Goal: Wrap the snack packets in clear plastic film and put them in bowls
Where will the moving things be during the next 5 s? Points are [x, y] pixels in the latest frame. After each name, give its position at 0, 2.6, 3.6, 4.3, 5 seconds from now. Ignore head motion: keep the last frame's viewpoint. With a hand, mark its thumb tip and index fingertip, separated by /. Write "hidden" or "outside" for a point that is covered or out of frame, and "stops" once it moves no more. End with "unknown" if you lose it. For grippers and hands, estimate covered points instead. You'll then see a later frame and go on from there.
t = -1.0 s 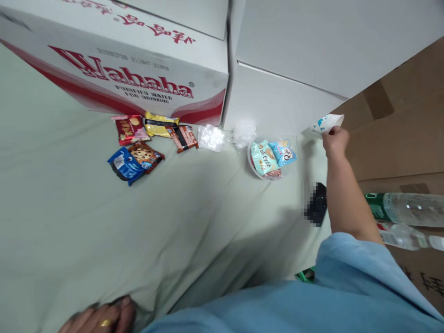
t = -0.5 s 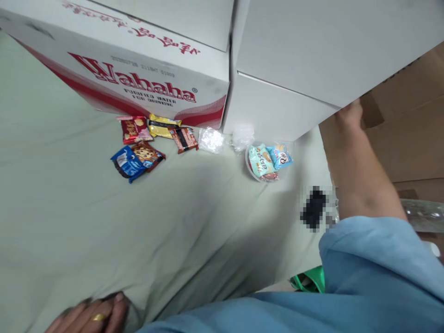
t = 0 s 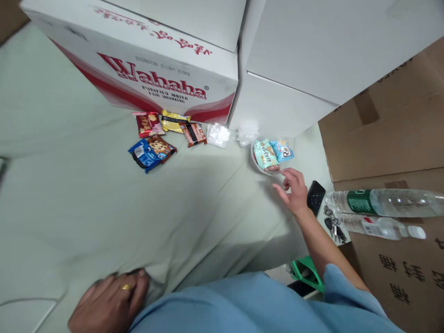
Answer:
clear plastic film piece: [218, 135] [218, 135] [221, 140] [217, 213] [206, 203]
left hand: [141, 277]/[136, 290] [142, 274]/[139, 285] [135, 276]/[152, 268] [214, 231]/[216, 222] [185, 213]/[185, 212]
right hand: [277, 182]/[280, 172] [307, 168]/[308, 163] [228, 151]/[225, 150] [221, 213]/[226, 208] [224, 214]/[229, 209]

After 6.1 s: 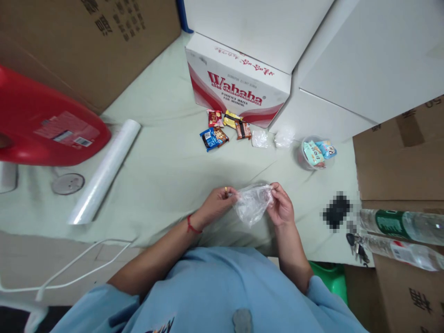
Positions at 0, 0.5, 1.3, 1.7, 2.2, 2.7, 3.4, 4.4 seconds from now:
clear plastic film piece: [253, 202] [242, 199] [237, 199] [241, 196] [233, 196] [225, 208] [231, 195] [231, 201]
left hand: [241, 195]/[239, 200] [228, 186]/[226, 195] [214, 178]/[212, 183] [212, 177]/[209, 182] [215, 207]/[213, 208] [199, 197]/[201, 209] [215, 191]/[216, 189] [217, 190]/[213, 187]
right hand: [271, 191]/[271, 190] [263, 190]/[264, 188] [267, 199]/[266, 194] [287, 195]/[290, 188] [245, 212]/[255, 185] [251, 200]/[249, 197] [265, 199]/[260, 195] [254, 194]/[252, 193]

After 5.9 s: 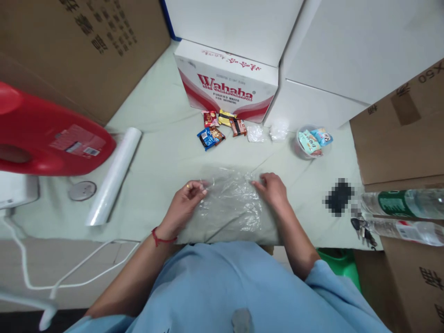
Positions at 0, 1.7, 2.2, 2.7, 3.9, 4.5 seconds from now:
clear plastic film piece: [231, 200] [233, 183] stops
blue snack packet: [207, 139] [207, 139] [203, 136] [229, 170] stops
red snack packet: [211, 118] [211, 118] [211, 118] [211, 118] [209, 125] [234, 174]
left hand: [209, 190]/[201, 191] [221, 188]/[224, 174] [222, 188]/[224, 175] [221, 188]/[223, 174] [215, 186]/[216, 170] [215, 185]/[216, 170]

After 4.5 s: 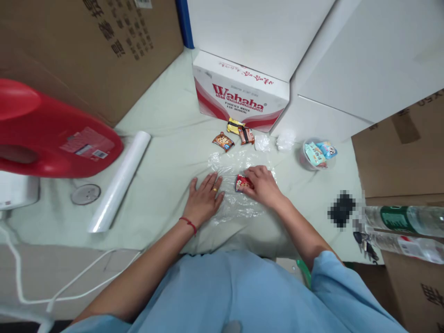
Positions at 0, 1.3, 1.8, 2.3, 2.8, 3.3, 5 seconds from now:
clear plastic film piece: [240, 191] [240, 191] [239, 193] [240, 178] [236, 178] [227, 185] [233, 182]
red snack packet: [243, 183] [239, 188] [239, 188] [239, 188] [239, 188] [232, 187] [234, 186]
left hand: [222, 193]/[223, 177] [218, 196]/[219, 179] [207, 215]/[212, 215] [214, 176]/[214, 178] [216, 177]/[211, 165] [210, 176]/[210, 175] [209, 174]/[207, 175]
right hand: [242, 186]/[241, 173] [264, 213]/[262, 198] [268, 219]/[262, 220] [269, 179]/[267, 181] [238, 168]/[239, 164] [238, 198]/[226, 192] [234, 194]/[224, 190]

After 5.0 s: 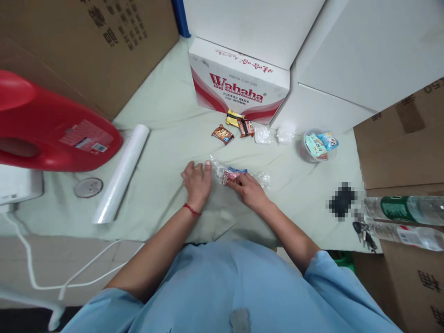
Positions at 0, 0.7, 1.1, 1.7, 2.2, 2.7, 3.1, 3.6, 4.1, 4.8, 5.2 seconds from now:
clear plastic film piece: [233, 175] [246, 177] [246, 180] [225, 180] [240, 177] [244, 198] [339, 152] [325, 146] stops
clear plastic film piece: [262, 134] [262, 134] [262, 134] [262, 134] [262, 134] [262, 134] [262, 134] [262, 134] [262, 134] [252, 171] [244, 201]
blue snack packet: [237, 171] [241, 171] [240, 171] [239, 174] [239, 177] [244, 197] [340, 151] [325, 145] stops
red snack packet: [234, 178] [240, 178] [239, 178] [242, 177] [246, 177] [246, 205] [338, 159] hidden hidden [329, 155] [329, 155]
left hand: [209, 167]/[207, 168] [236, 195]/[246, 184] [236, 196]/[247, 184] [227, 209]/[233, 198] [221, 198]/[223, 193] [241, 202]/[236, 195] [211, 205]/[211, 200] [209, 209]/[214, 205] [208, 210]/[215, 205] [218, 207]/[220, 201] [237, 196]/[237, 196]
right hand: [235, 186]/[225, 182] [254, 187]/[245, 185] [260, 182]/[258, 180] [225, 172]/[227, 172] [249, 174]/[245, 169] [250, 194]/[246, 189] [345, 149]/[341, 143] [338, 146]/[334, 143] [335, 141]/[332, 138] [258, 168]/[261, 172] [256, 195]/[259, 200]

